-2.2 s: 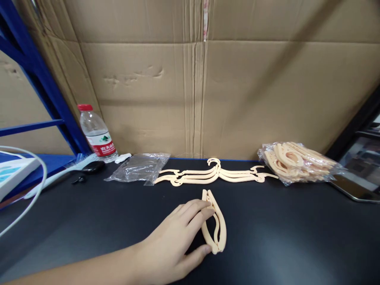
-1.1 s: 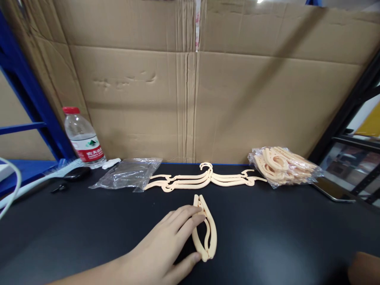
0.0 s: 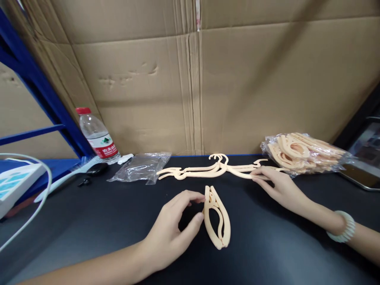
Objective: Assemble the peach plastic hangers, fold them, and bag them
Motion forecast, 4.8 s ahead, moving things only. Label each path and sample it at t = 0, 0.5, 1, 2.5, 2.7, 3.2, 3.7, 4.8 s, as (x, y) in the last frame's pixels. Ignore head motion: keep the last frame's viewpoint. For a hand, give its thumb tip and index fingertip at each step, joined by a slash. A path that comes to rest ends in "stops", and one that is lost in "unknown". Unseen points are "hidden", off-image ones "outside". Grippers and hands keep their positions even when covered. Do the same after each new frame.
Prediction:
peach plastic folding hanger: (224, 170) (221, 171) (221, 172) (219, 171) (216, 168) (223, 179) (233, 219) (229, 231)
left hand: (200, 213)/(207, 201) (178, 181)/(175, 170) (195, 194)/(187, 174) (187, 186)/(191, 181) (186, 184)/(189, 180) (192, 184)/(191, 180) (204, 195)/(198, 204) (217, 209)/(213, 209)
right hand: (254, 177)/(252, 179) (254, 186)/(250, 184) (255, 186)/(251, 184) (262, 179)/(254, 174) (259, 180)/(256, 178) (263, 175)/(258, 165) (253, 202)/(246, 198) (253, 261)/(226, 220)

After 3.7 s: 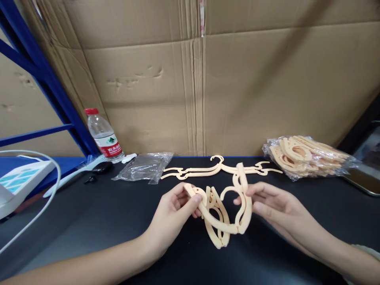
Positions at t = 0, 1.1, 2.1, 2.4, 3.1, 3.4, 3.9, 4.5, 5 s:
peach plastic folding hanger: (217, 217) hidden (219, 213) (220, 213) (215, 206) (215, 203) (214, 200) (212, 204) (212, 204)
peach plastic folding hanger: (233, 218) (228, 229) (248, 203) (242, 209) (238, 209) (238, 207) (235, 202) stops
left hand: (205, 194)/(199, 202) (217, 208)/(213, 208) (218, 247)/(231, 237) (218, 243)/(232, 240) (210, 232)/(223, 229) (208, 226)/(222, 226) (209, 223)/(222, 221) (194, 200)/(201, 191) (195, 204)/(203, 196)
right hand: (253, 202)/(246, 198) (251, 259)/(226, 218) (246, 198)/(239, 190) (249, 220)/(235, 204) (245, 238)/(231, 201) (242, 235)/(231, 201) (236, 227)/(228, 196) (257, 178)/(251, 170) (255, 182)/(247, 173)

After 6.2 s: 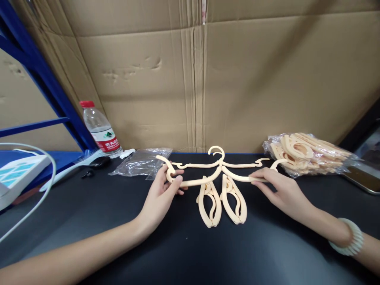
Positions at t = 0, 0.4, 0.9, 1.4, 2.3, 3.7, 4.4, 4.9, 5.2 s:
peach plastic folding hanger: (221, 169) (220, 168) (220, 167) (218, 165) (238, 198) (235, 246) (260, 197) (257, 200) (257, 200)
left hand: (183, 175)/(177, 165) (197, 192)/(197, 177) (191, 185)/(191, 174) (190, 184)/(190, 172) (194, 190)/(193, 182) (227, 226)/(219, 227) (204, 205)/(204, 197) stops
right hand: (255, 181)/(252, 181) (257, 182)/(251, 178) (265, 172)/(262, 169) (264, 175)/(257, 171) (275, 170)/(269, 159) (254, 262)/(226, 225) (255, 185)/(249, 183) (262, 170)/(256, 167) (253, 172)/(245, 166)

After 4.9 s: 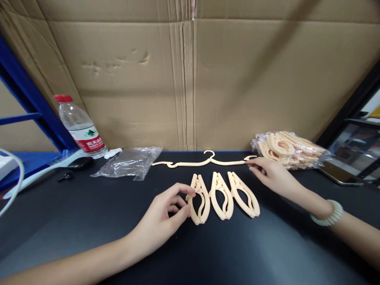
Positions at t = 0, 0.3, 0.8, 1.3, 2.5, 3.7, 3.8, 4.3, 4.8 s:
peach plastic folding hanger: (211, 160) (212, 160) (214, 154) (207, 158) (212, 183) (211, 231) (212, 231) (173, 198) (175, 200)
left hand: (193, 203)/(194, 197) (192, 203)/(194, 197) (188, 200)/(189, 192) (177, 179)/(167, 160) (175, 173)/(172, 169) (204, 210)/(200, 203) (204, 209)/(202, 214) (179, 173)/(173, 186) (189, 208)/(191, 184)
right hand: (249, 167)/(244, 164) (241, 169)/(234, 164) (245, 168)/(241, 170) (248, 174)/(243, 172) (252, 169)/(249, 161) (234, 256)/(212, 231) (236, 274)/(211, 238) (244, 193)/(233, 194) (235, 210)/(221, 192)

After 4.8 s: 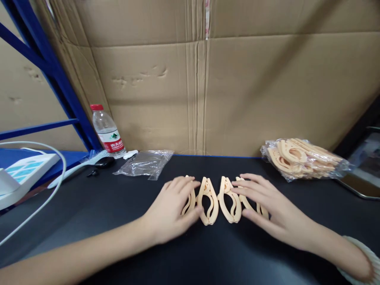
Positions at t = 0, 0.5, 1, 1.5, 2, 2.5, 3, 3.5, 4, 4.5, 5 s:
peach plastic folding hanger: (207, 201) (210, 173) (212, 165) stops
peach plastic folding hanger: (229, 199) (227, 170) (228, 164) stops
peach plastic folding hanger: (254, 199) (244, 169) (245, 163) stops
peach plastic folding hanger: (188, 198) (194, 169) (196, 163) stops
clear plastic bag: (145, 164) (145, 164) (145, 164) (145, 164) (145, 164) (145, 164) (145, 164) (151, 164) (194, 207) (232, 225) (214, 216)
left hand: (200, 207)/(202, 185) (218, 203)/(217, 175) (213, 190)/(217, 169) unknown
right hand: (244, 212)/(230, 194) (225, 193)/(219, 171) (230, 182)/(223, 171) (229, 208)/(216, 199) (229, 208)/(216, 199) (230, 208)/(216, 200) (231, 208)/(217, 201) (231, 209)/(217, 201) (235, 182)/(229, 178) (239, 181)/(234, 173) (236, 196)/(234, 188)

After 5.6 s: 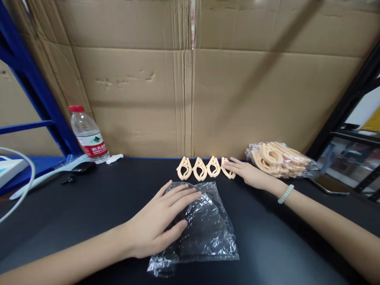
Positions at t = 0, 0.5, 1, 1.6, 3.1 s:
peach plastic folding hanger: (228, 168) (236, 179) (236, 177) (249, 206) (200, 233)
left hand: (185, 221)/(203, 197) (189, 239)/(207, 214) (191, 232)/(203, 204) (192, 229)/(202, 204) (175, 195)/(179, 176)
right hand: (247, 174)/(222, 165) (244, 182)/(229, 170) (246, 182)/(240, 177) (256, 194)/(248, 194) (228, 249)/(210, 208)

